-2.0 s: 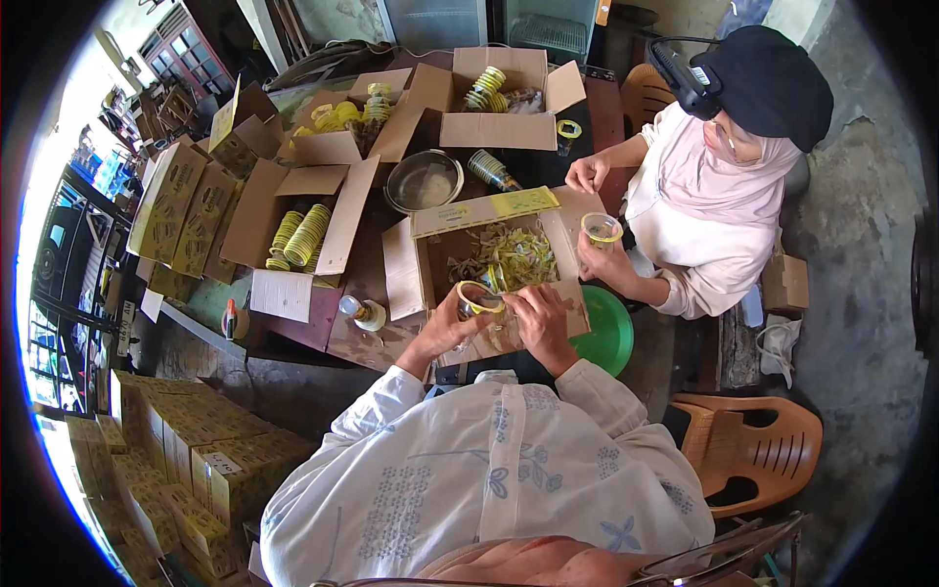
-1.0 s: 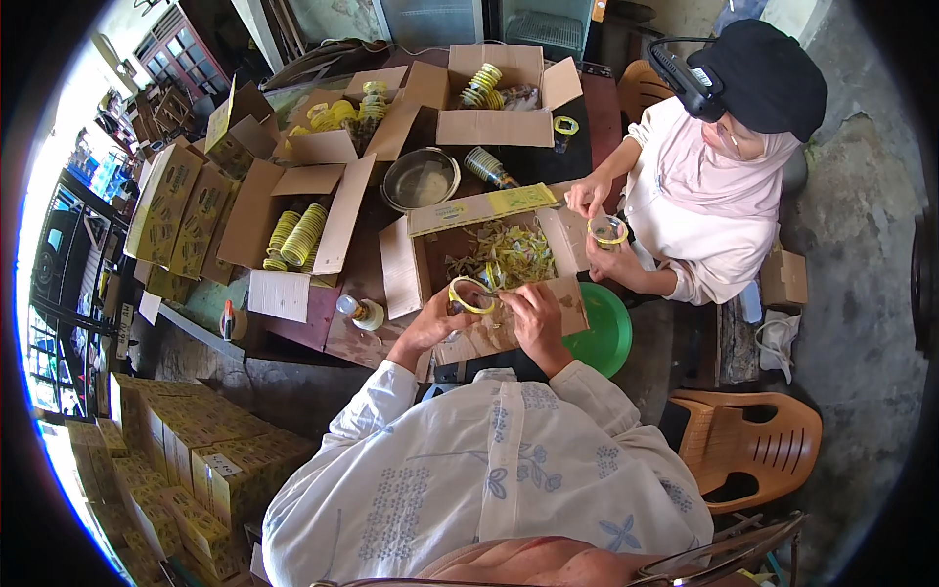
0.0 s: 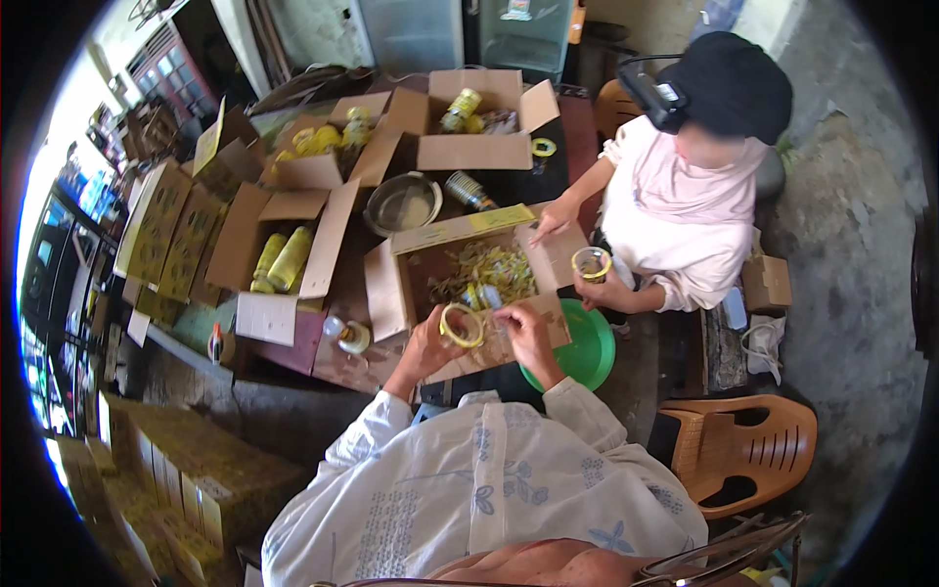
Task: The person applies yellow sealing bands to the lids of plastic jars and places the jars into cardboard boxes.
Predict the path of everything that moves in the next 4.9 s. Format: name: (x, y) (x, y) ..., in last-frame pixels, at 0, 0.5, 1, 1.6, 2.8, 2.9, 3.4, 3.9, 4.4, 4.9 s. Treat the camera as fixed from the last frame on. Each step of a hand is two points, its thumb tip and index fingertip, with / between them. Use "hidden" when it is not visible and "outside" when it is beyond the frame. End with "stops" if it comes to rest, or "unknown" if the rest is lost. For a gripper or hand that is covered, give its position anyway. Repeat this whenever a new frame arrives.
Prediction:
clear plastic cup with yellow rim: (461, 327) (467, 349) (465, 346) (466, 349) (466, 331) (464, 327) (466, 314) (467, 300) (473, 289) (448, 290)
small metal blade: (490, 299) (475, 323) (475, 312) (501, 279) (475, 307) (476, 312) (460, 303) (492, 298) (508, 296) (486, 287)
left hand: (470, 348)/(457, 312) (464, 366)/(454, 334) (467, 367)/(463, 339) (471, 376)/(469, 333) (464, 349)/(453, 315) (463, 343)/(454, 310) (466, 333)/(459, 298) (476, 326)/(462, 285) (487, 314)/(464, 280) (449, 313)/(446, 302)
right hand: (499, 320)/(498, 316) (477, 345)/(481, 338) (484, 329)/(485, 326) (496, 298)/(499, 291) (482, 324)/(483, 317) (479, 324)/(481, 317) (473, 314)/(474, 307) (503, 313)/(506, 306) (512, 312)/(516, 303) (490, 306)/(493, 298)

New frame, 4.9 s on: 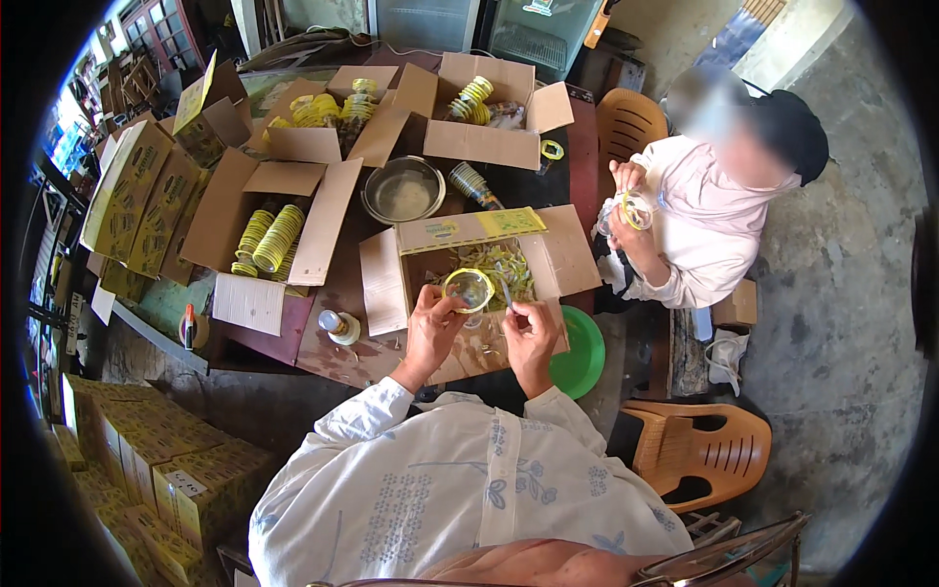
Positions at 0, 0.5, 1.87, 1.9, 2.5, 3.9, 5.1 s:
small metal blade: (506, 293) (494, 308) (515, 290) (514, 288) (501, 295) hidden (507, 296)
left hand: (465, 316)/(465, 304) (472, 314)/(462, 305) (476, 314)/(473, 303) (472, 312)/(470, 300) (471, 313)/(466, 302) (479, 314)/(483, 308) (487, 312)/(489, 304)

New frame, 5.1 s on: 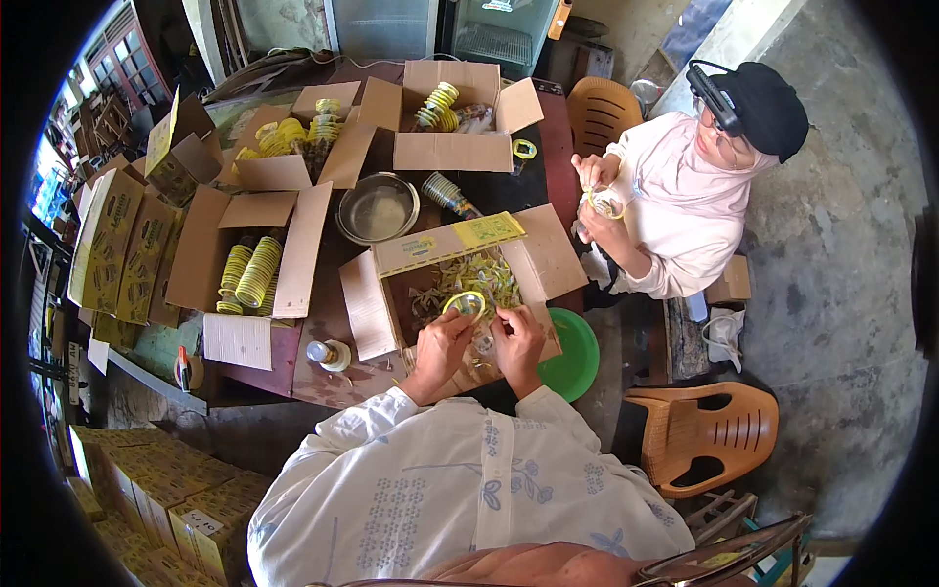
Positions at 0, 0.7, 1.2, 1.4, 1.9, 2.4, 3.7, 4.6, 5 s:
right hand: (494, 318)/(497, 312) (493, 328)/(492, 322) (496, 328)/(498, 322) (502, 329)/(504, 323) (505, 320)/(508, 314) (497, 325)/(502, 318) (495, 335)/(494, 331) stops

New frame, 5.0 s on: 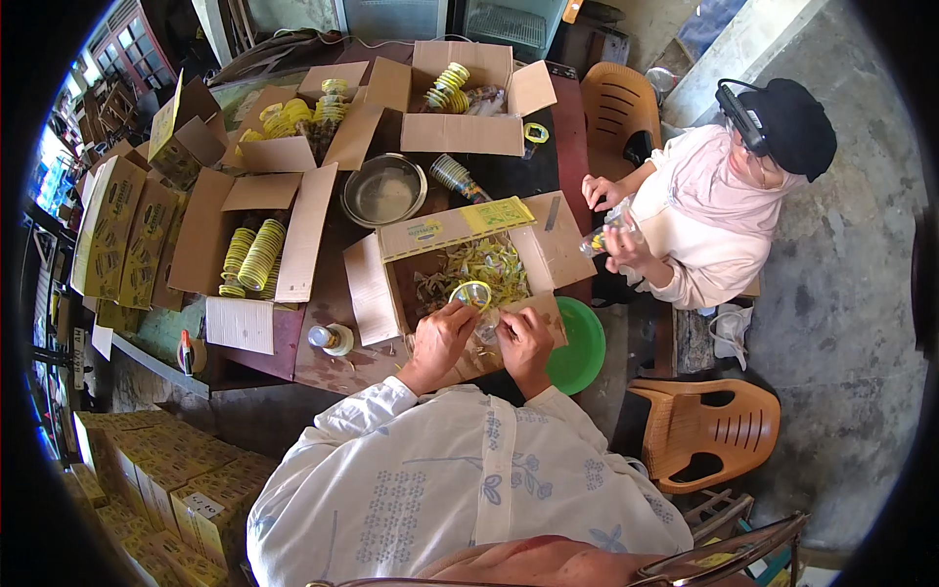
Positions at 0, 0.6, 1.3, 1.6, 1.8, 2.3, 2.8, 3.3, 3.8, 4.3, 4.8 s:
left hand: (476, 320)/(474, 317) (478, 329)/(481, 322) (471, 319)/(473, 310) (479, 326)/(481, 318) (474, 320)/(477, 311) (476, 327)/(479, 316) (469, 321)/(465, 282) (461, 322)/(462, 281) (458, 327)/(467, 291) (453, 327)/(465, 283) (450, 327)/(461, 277)
right hand: (501, 323)/(503, 317) (506, 313)/(509, 307) (500, 317)/(501, 308) (502, 304)/(504, 297) (498, 309)/(503, 305) (502, 308)/(505, 302) (514, 318)/(507, 305) (497, 323)/(491, 312) (491, 315)/(484, 306) (494, 313)/(488, 303) (500, 310)/(502, 304)

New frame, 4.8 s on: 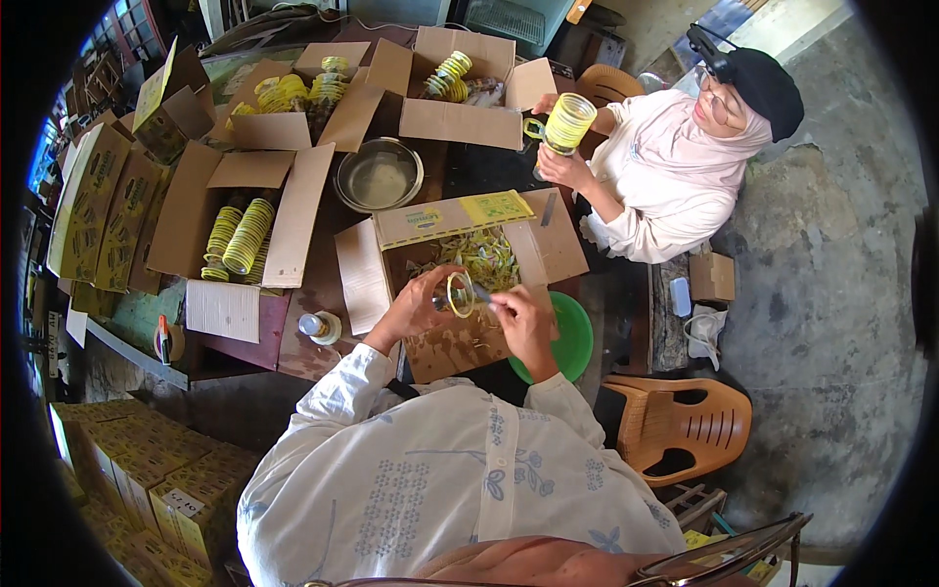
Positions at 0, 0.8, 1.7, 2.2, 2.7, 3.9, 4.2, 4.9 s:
clear plastic cup with yellow rim: (455, 295) (457, 304) (444, 283) (431, 293) (303, 316) hidden hidden hidden
small metal blade: (483, 295) (494, 289) (482, 304) (504, 300) (497, 316) (500, 315) (494, 316) (493, 325)
left hand: (448, 318)/(463, 268) (457, 330)/(463, 285) (451, 303)/(437, 263) (434, 297)/(427, 270) (310, 332)/(291, 301) (349, 314)/(344, 304) (375, 308)/(365, 292) (325, 272)/(314, 263)
right hand: (499, 302)/(501, 296) (495, 302)/(494, 292) (486, 318)/(490, 316) (498, 301)/(500, 297) (496, 311)/(497, 299) (499, 323)/(495, 314) (496, 323)/(491, 313) (493, 332)/(498, 315)

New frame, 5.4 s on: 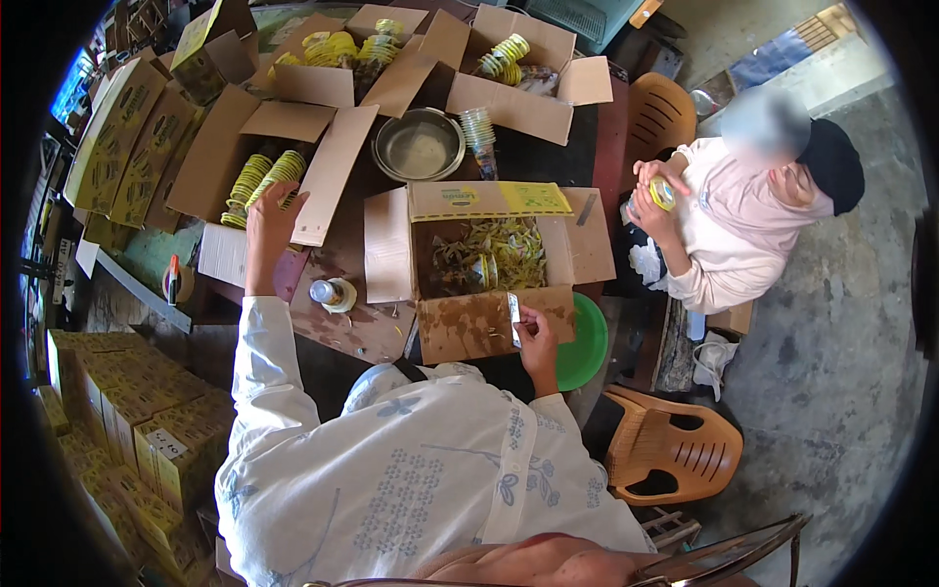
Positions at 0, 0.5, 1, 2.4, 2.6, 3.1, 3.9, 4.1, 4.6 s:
small metal blade: (515, 318) (518, 308) (526, 314) (524, 297) (527, 291) hidden hidden hidden (530, 304)
nested plastic cups with wide yellow seal edges: (486, 270) (484, 268) (474, 265) (464, 251) (463, 253) (469, 256) (482, 292) (479, 292) (458, 281)
left hand: (303, 195)/(292, 186) (479, 274)/(481, 254) (481, 283)/(478, 240) (460, 268)/(453, 225) (460, 270)/(452, 227) (469, 278)/(462, 231) (484, 307)/(484, 271) (480, 318)/(477, 276) (460, 300)/(449, 263)
right hand: (515, 324)/(522, 308) (517, 321)/(524, 306) (527, 325)/(532, 321) (527, 299)/(534, 295) (531, 300)/(537, 293) (475, 292)/(481, 271) (497, 282)/(506, 276) (492, 280)/(501, 279) (555, 258)/(550, 262)

